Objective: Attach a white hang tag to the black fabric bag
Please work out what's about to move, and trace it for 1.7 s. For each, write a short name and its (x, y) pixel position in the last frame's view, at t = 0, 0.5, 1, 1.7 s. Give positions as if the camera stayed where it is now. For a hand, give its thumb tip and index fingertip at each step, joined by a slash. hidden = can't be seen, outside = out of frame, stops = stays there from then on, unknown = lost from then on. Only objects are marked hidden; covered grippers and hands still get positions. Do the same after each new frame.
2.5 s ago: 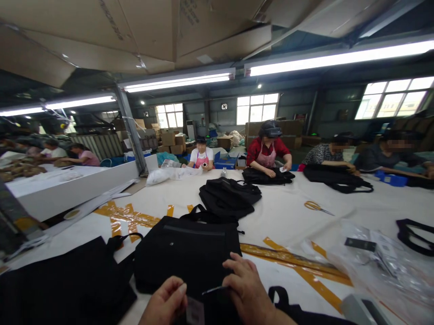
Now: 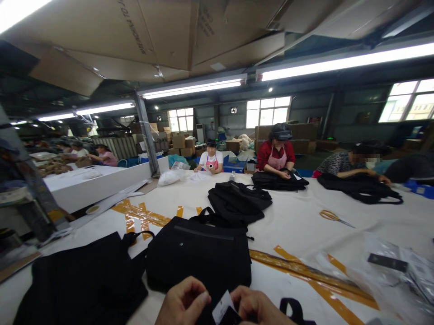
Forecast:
white hang tag: (223, 307) (236, 299) hidden hidden
black hang tag: (231, 317) (240, 304) (228, 302) (215, 307)
left hand: (209, 294)/(206, 301) (195, 292)/(197, 278) (193, 282)/(189, 294) (190, 260)/(185, 276)
right hand: outside (238, 319)/(247, 320) (237, 316)/(246, 316) outside/(238, 324)

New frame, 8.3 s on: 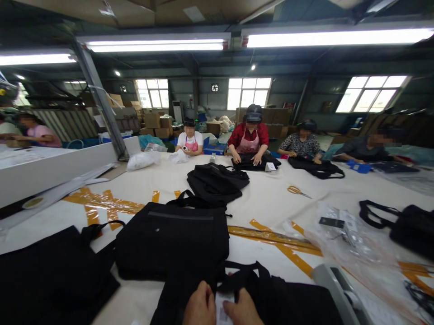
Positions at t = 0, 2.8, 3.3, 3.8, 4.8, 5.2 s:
white hang tag: (224, 308) (206, 300) (204, 296) (204, 296) (195, 290) (203, 281)
black hang tag: hidden (202, 308) (201, 303) (205, 306) (193, 299) hidden
right hand: (226, 305)/(224, 292) (207, 286)/(206, 281) (207, 279)/(207, 274) (207, 281)/(206, 276) (219, 259)/(225, 240) (221, 256)/(223, 245)

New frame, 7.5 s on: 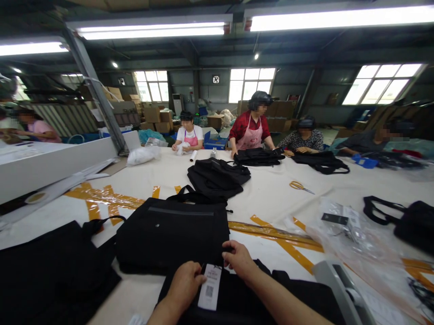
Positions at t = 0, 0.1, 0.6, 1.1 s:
white hang tag: (210, 287) (211, 289) (214, 290) (216, 299)
left hand: (200, 279)/(199, 283) (201, 282)/(200, 287) (207, 286)/(211, 259) (211, 282)/(222, 281)
right hand: (224, 256)/(222, 247) (224, 256)/(221, 247) (226, 267)/(220, 252) (249, 271)/(244, 257)

